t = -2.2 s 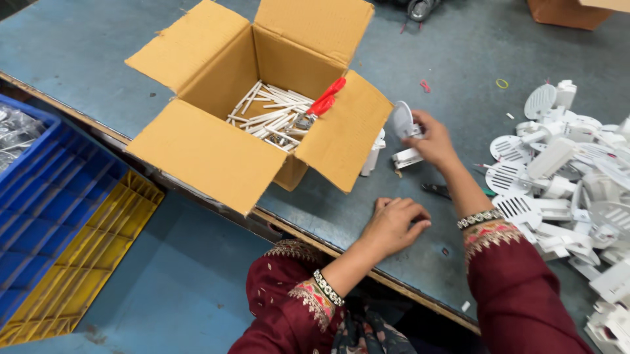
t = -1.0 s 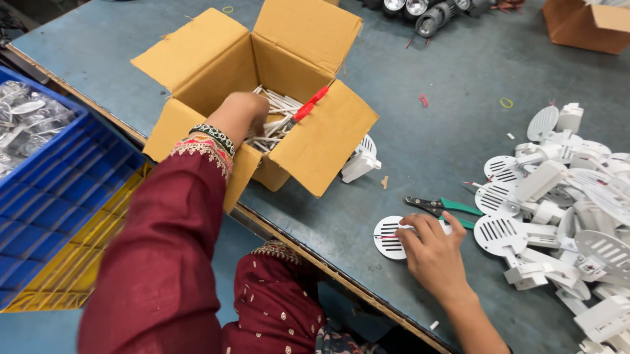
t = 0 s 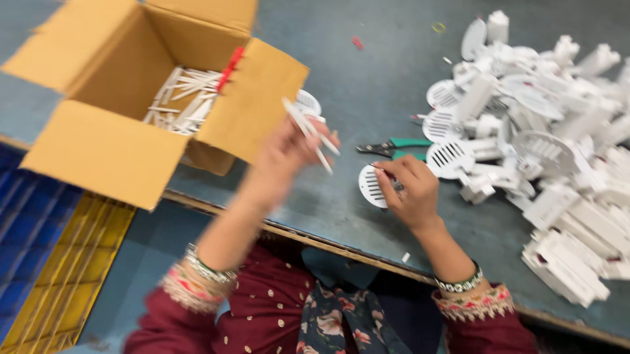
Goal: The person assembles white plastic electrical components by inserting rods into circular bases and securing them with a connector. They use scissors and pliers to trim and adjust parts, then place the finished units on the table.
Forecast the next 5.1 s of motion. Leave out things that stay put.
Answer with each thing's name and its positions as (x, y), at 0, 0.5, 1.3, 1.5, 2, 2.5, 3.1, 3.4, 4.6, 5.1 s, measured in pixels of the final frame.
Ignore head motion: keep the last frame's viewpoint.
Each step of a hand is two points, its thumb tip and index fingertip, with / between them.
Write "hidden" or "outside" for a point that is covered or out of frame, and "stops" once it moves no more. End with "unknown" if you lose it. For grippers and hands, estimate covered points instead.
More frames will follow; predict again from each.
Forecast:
white fixture with round slotted plate: (384, 185) (385, 183) (385, 184) (384, 183) (394, 187) (389, 172) (389, 173) (389, 171) (384, 182) (383, 181)
thin white sleeve tube: (315, 131) (326, 159) (325, 161) (333, 165) (343, 171) (333, 165) (354, 170) (355, 164) (370, 185) (369, 184)
thin white sleeve tube: (311, 141) (333, 172) (330, 171) (336, 173) (345, 181) (340, 175) (358, 180) (359, 175) (361, 179) (361, 182)
left hand: (303, 132)/(309, 120) (329, 161)/(331, 158) (331, 163)/(332, 160) (339, 168)/(339, 163) (349, 175)/(350, 170) (340, 166)/(342, 165) (367, 173)/(365, 170) (370, 168)/(367, 164) (371, 188)/(368, 182) (358, 186)/(361, 178)
right hand: (378, 171)/(379, 165) (372, 174)/(373, 168) (369, 176)/(371, 171) (367, 177)/(370, 169) (390, 193)/(394, 173) (383, 180)/(393, 166) (382, 182)/(392, 168) (383, 180)/(392, 167) (381, 191)/(386, 175) (380, 190)/(384, 174)

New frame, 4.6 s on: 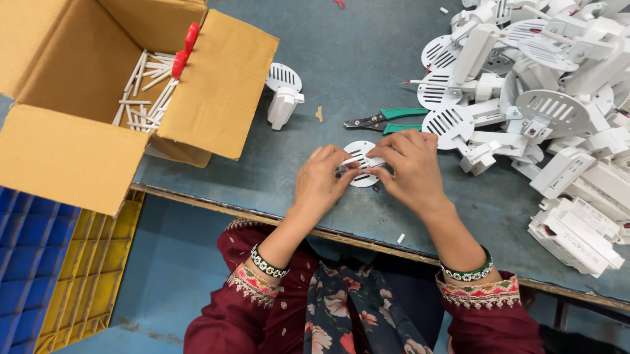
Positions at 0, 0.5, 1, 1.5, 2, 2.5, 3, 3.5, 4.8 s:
thin white sleeve tube: (346, 161) (346, 165) (350, 165) (343, 161) (347, 157) (352, 164) (353, 166) (345, 171) (317, 159)
left hand: (358, 170)/(354, 163) (343, 169)/(345, 161) (353, 172)/(348, 163) (346, 167)/(347, 159) (353, 165)/(347, 150) (349, 168)/(354, 162) (355, 169)/(352, 159) (345, 171)/(349, 163) (335, 157)/(329, 146)

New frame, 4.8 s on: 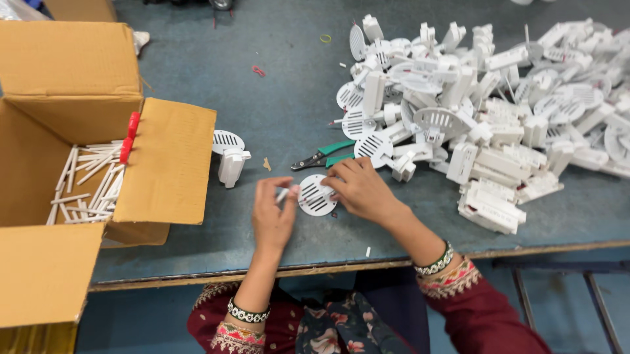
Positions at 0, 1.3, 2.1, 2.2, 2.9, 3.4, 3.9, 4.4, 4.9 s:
white fixture with round slotted plate: (325, 194) (403, 85) stops
white fixture with round slotted plate: (230, 157) (230, 157) (317, 203) (325, 206) (358, 220) (352, 223) (351, 221) (357, 221) (359, 221)
thin white sleeve tube: (282, 195) (244, 196) (277, 186) (286, 190) (315, 202) (309, 215) (302, 231) (329, 220) (343, 219)
left hand: (297, 188)/(290, 180) (255, 183)/(248, 177) (301, 191)/(290, 171) (306, 191)/(307, 183) (333, 202)/(334, 197) (326, 215)/(328, 217) (318, 228)/(316, 216) (338, 223)/(346, 209) (341, 223)/(348, 215)
right hand: (332, 201)/(323, 184) (343, 137)/(339, 123) (335, 224)/(334, 202) (344, 226)/(345, 206) (358, 222)/(348, 199) (355, 229)/(348, 223) (356, 226)/(352, 204) (357, 228)/(362, 213) (360, 231)/(365, 220)

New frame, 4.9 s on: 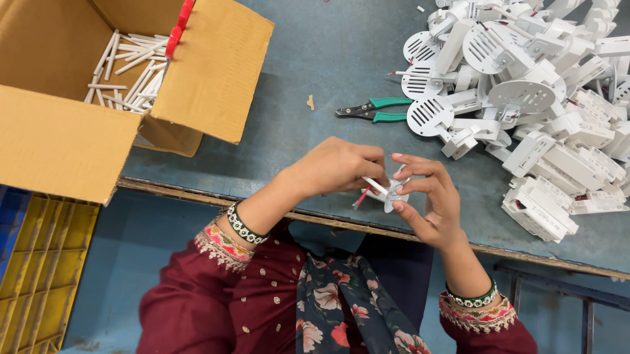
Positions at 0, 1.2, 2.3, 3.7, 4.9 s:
white fixture with round slotted plate: (392, 192) (374, 168) (350, 168) stops
thin white sleeve tube: (375, 185) (337, 136) (264, 163) (304, 179) (277, 171)
left hand: (371, 188)/(382, 182) (361, 140)/(363, 146) (286, 166)/(290, 151) (317, 175)/(322, 176) (267, 162)/(283, 145)
right hand: (393, 201)/(402, 191) (372, 196)/(380, 187) (326, 172)/(324, 168) (334, 171)/(339, 169) (328, 184)/(332, 182)

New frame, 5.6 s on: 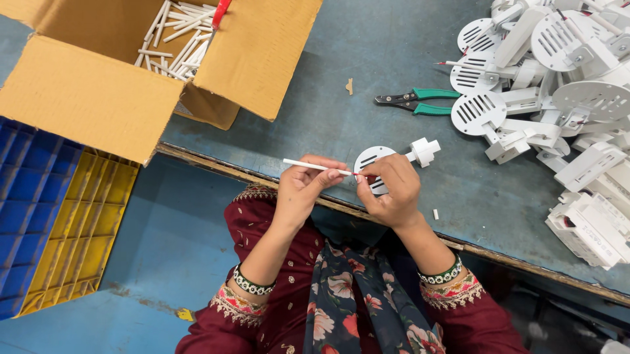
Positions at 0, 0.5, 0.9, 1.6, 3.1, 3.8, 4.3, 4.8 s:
white fixture with round slotted plate: (390, 164) (390, 164) (388, 162) (389, 166) (398, 187) (401, 178) (406, 179) (407, 176)
thin white sleeve tube: (317, 166) (317, 162) (317, 161) (326, 162) (358, 153) (368, 153) hidden hidden
left hand: (333, 170)/(336, 162) (333, 167)/(335, 160) (332, 163)/(334, 161) (348, 163)/(345, 161) (378, 168)/(374, 163) (378, 181)/(386, 173) (384, 178)/(382, 169) (391, 175)/(388, 170)
right hand: (362, 174)/(365, 174) (360, 175)/(365, 175) (359, 172)/(363, 171) (396, 178)/(412, 128) (392, 194)/(423, 193) (406, 187)/(430, 169) stops

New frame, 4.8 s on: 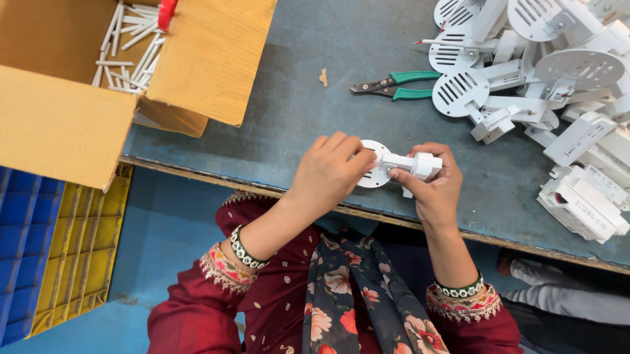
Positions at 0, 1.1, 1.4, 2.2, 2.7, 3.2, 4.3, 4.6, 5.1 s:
white fixture with round slotted plate: (392, 163) (396, 166) (394, 167) (395, 166) (391, 167) (391, 165) (513, 159) outside outside
thin white sleeve tube: hidden hidden hidden hidden (367, 160) (366, 156) (502, 126) (525, 68) outside
left hand: (371, 166)/(367, 162) (377, 164)/(371, 156) (381, 160)/(372, 156) (382, 167)/(375, 158) (348, 160)/(346, 157) (311, 136)/(319, 129) (423, 202)/(427, 196) (405, 179)/(410, 169) (408, 181)/(411, 170)
right hand: (394, 174)/(416, 152) (401, 171)/(419, 151) (402, 171)/(419, 151) (399, 171)/(417, 151) (399, 171)/(417, 152) (403, 169)/(420, 149) (537, 165)/(559, 157) outside outside

